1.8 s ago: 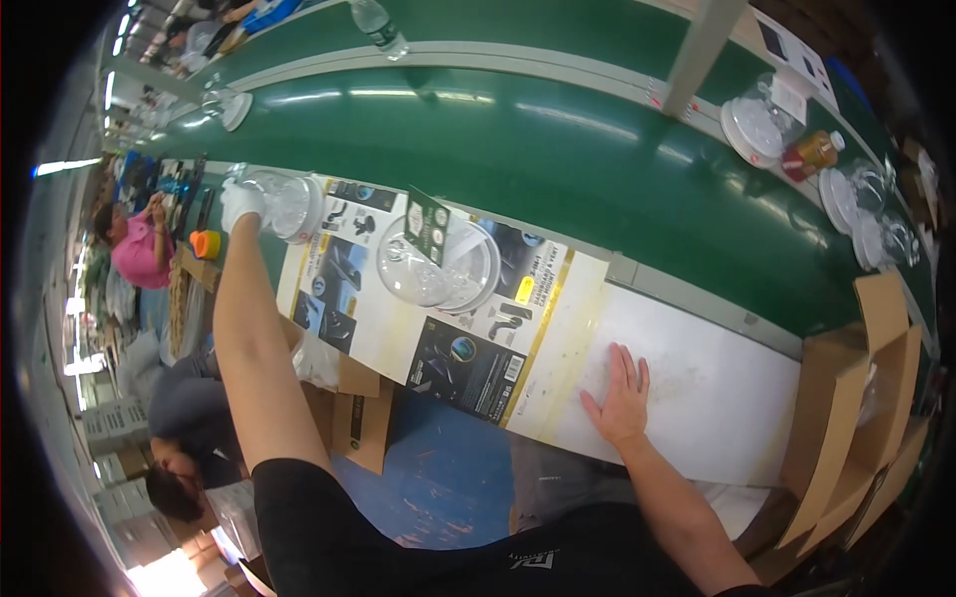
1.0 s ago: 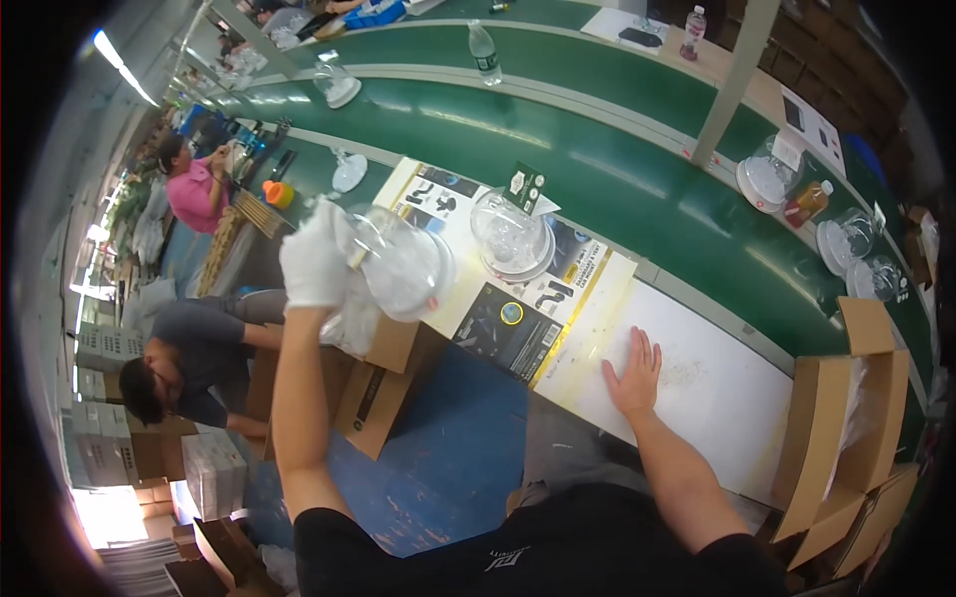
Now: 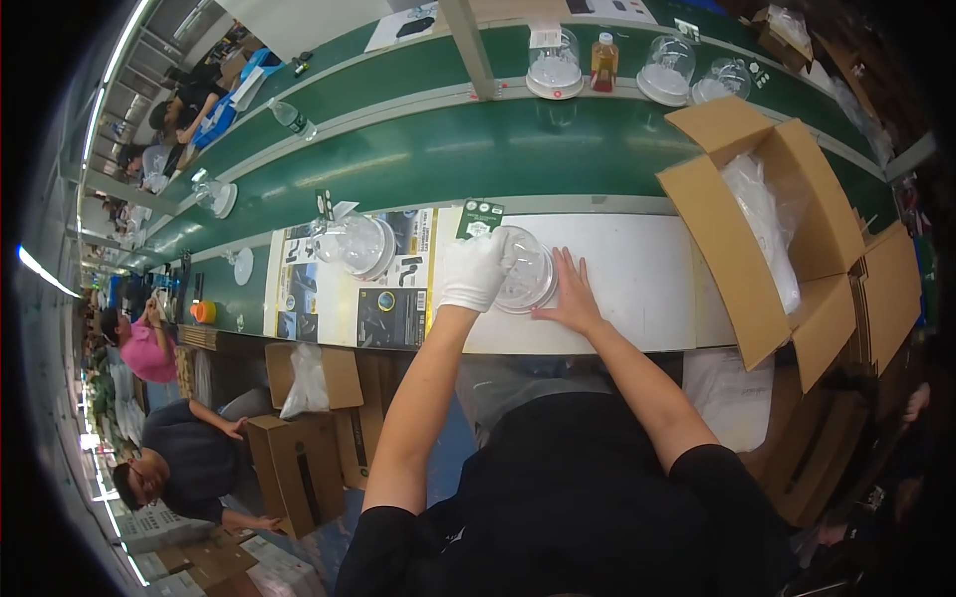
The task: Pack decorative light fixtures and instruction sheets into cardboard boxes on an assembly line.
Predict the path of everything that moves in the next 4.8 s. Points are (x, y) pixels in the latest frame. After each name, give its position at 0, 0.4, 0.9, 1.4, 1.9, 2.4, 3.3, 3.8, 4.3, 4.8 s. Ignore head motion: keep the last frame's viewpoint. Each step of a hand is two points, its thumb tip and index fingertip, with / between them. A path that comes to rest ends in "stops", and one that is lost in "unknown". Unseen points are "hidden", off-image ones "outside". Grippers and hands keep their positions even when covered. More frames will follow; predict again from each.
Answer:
clear dome light with green tag: (517, 270) (521, 276) (510, 273) (501, 262) (510, 257) (526, 261) (356, 316) (329, 310) stops
long open cardboard box: (296, 472) (296, 472) (296, 472) (296, 472) (296, 472) (296, 472) (296, 472) (296, 472) (346, 472) (356, 462)
left hand: (510, 247)/(501, 245) (527, 265)/(498, 236) (526, 303)/(476, 261) (547, 262)/(539, 246) (574, 313)/(588, 286) (526, 250)/(509, 238) (327, 294)/(325, 301) (309, 372)/(307, 374) (400, 457)/(400, 461) (363, 454)/(367, 459)
right hand: (534, 316)/(560, 248) (530, 318)/(556, 254) (530, 317)/(555, 255) (531, 314)/(555, 255) (533, 309)/(555, 255) (535, 312)/(558, 254) (577, 303)/(595, 258) (624, 316)/(638, 280) (649, 348)/(650, 314) (606, 348)/(593, 322)

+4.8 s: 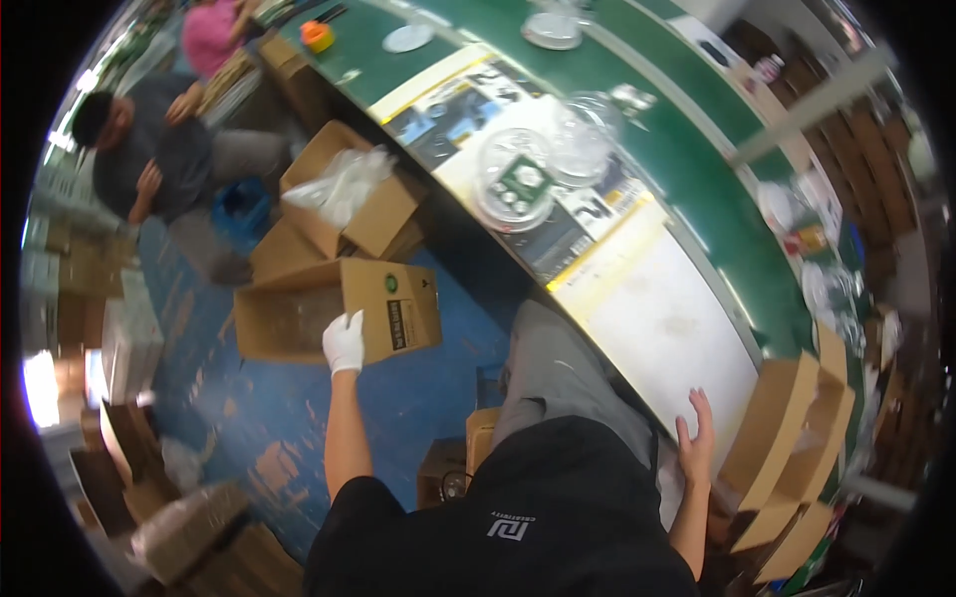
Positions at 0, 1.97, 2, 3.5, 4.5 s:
clear dome light with green tag: (556, 21) (556, 21) (556, 21) (755, 124) hidden
long open cardboard box: (338, 310) (722, 343) (725, 345) (736, 337) (680, 343)
left hand: (360, 313)/(355, 319) (826, 424)/(807, 415) (836, 389)/(817, 381) (783, 78)/(770, 67) unknown
right hand: (680, 420)/(691, 395) (787, 446)/(796, 418) (792, 448)/(798, 420) (823, 411)/(842, 388) (863, 474)/(873, 416)

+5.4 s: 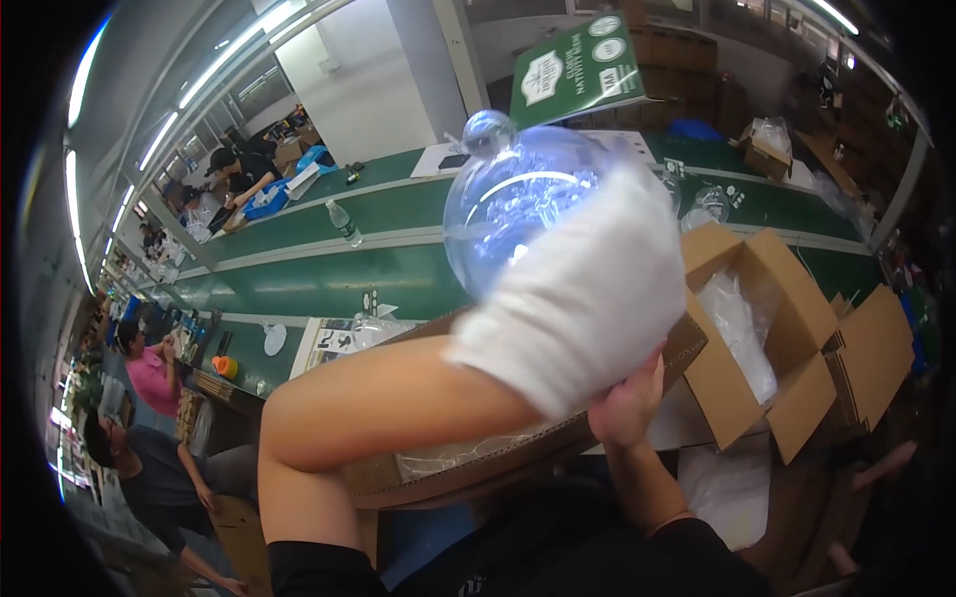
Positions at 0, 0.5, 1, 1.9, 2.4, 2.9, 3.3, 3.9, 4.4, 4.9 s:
clear dome light with green tag: (535, 224) (568, 268) (451, 316) (455, 331) (514, 283) (517, 238) (508, 288) (448, 330) (398, 358) (407, 364)
left hand: (634, 291)/(639, 247) (482, 332)/(431, 222) (466, 173)/(521, 155) (384, 246)/(447, 236) (477, 348)/(423, 251) (592, 323)/(614, 283) (469, 277)/(449, 213) (374, 235)/(372, 249) (328, 234)/(333, 239) (341, 268)/(348, 271)
right hand: (655, 340)/(632, 301) (677, 332)/(632, 296) (607, 336)/(551, 323) (551, 366)/(482, 365) (592, 350)/(548, 326) (596, 357)/(575, 327) (588, 359)/(565, 332) (569, 388)/(560, 343) (578, 390)/(588, 329) (563, 397)/(596, 328)

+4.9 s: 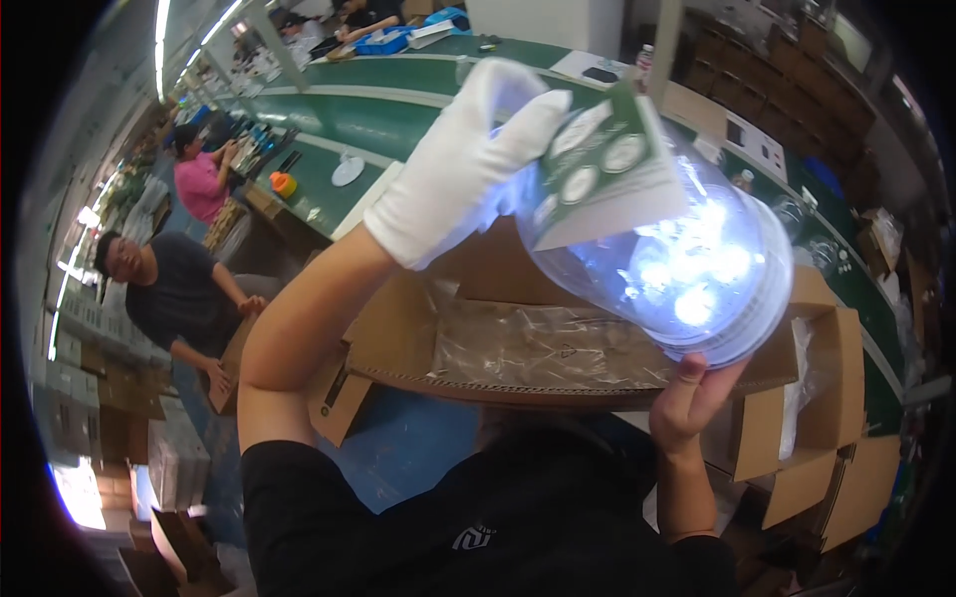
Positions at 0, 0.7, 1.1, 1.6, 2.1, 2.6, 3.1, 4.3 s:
clear dome light with green tag: (665, 251) (642, 270) (617, 315) (529, 333) (509, 346) (512, 345) (482, 341) (482, 322)
clear plastic bag: (550, 345) (550, 345) (550, 345) (550, 345) (573, 362) (570, 356) (568, 348) (558, 361)
left hand: (559, 96)/(543, 109) (492, 156)/(481, 195) (480, 246)/(448, 253) (493, 303)/(464, 305) (497, 381)/(471, 361) (501, 398)/(475, 378) (486, 331)/(457, 319) (509, 280)/(479, 282)
right hand: (694, 359)/(739, 306) (653, 382)/(706, 335) (644, 431)/(688, 372) (648, 348)/(642, 328) (562, 342)/(545, 329) (558, 340)/(560, 313) (584, 367)/(586, 349) (566, 396)/(543, 392)

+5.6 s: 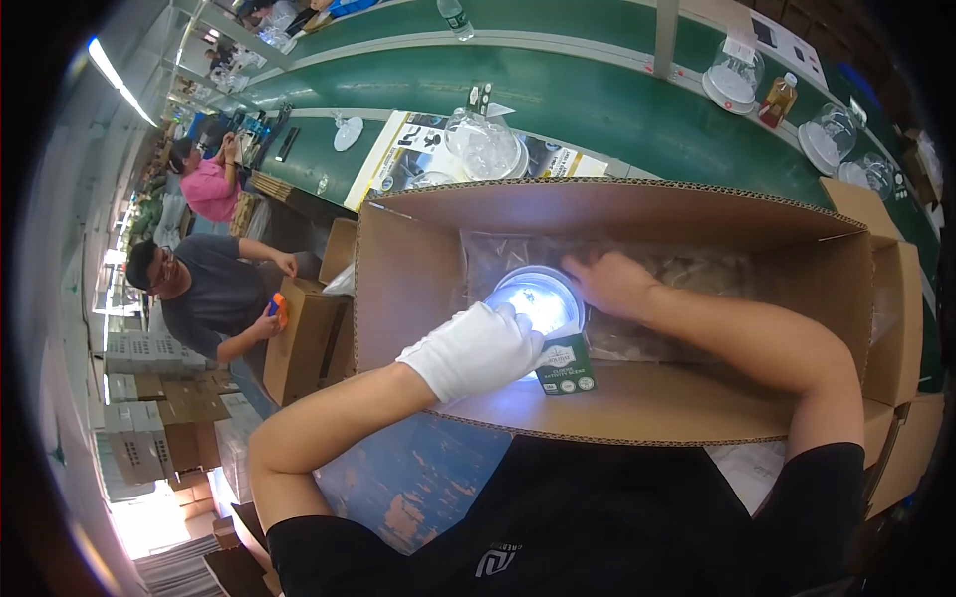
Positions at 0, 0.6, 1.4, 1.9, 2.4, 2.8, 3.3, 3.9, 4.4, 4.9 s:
clear dome light with green tag: (533, 310) (533, 312) (518, 302) (520, 300) (524, 302) (525, 300) (526, 297) (514, 308) (522, 296) (521, 288)
left hand: (532, 356)/(502, 343) (530, 352)/(507, 341) (512, 270)/(486, 283) (509, 270)/(492, 275) (520, 273)/(499, 282) (536, 272)/(505, 285) (537, 267)/(510, 272) (563, 286)/(548, 262) (561, 275)/(577, 245) (464, 80)/(461, 66)
right hand: (591, 283)/(565, 256) (563, 280)/(529, 259) (632, 351)/(624, 316) (647, 366)/(638, 336) (663, 336)/(644, 323) (667, 338)/(659, 336) (660, 340)/(655, 332) (710, 293)/(683, 266) (690, 280)/(681, 264) (678, 311)/(675, 289)

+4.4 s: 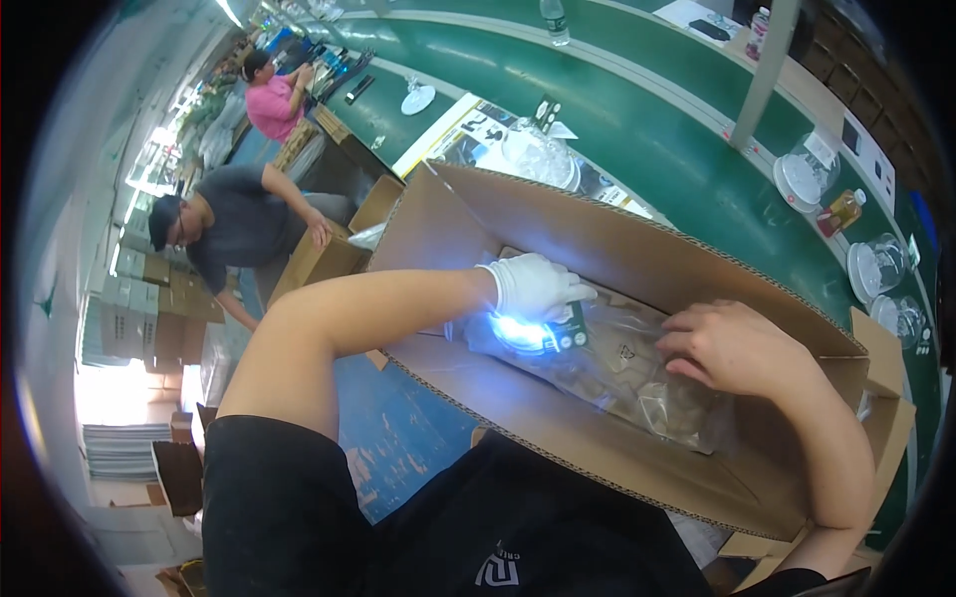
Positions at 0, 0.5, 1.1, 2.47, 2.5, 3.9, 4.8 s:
clear dome light with green tag: (538, 157) (538, 157) (542, 154) (716, 459) (719, 455) (804, 416) (724, 408)
left hand: (563, 315)/(589, 292) (537, 95)/(539, 80) (547, 120)/(544, 111) unknown
right hand: (675, 370)/(674, 351) (653, 393)/(660, 370) (649, 387)/(656, 364) (658, 486)/(752, 355) (659, 486)/(752, 357) (800, 506)/(804, 435) (750, 529)/(738, 491)

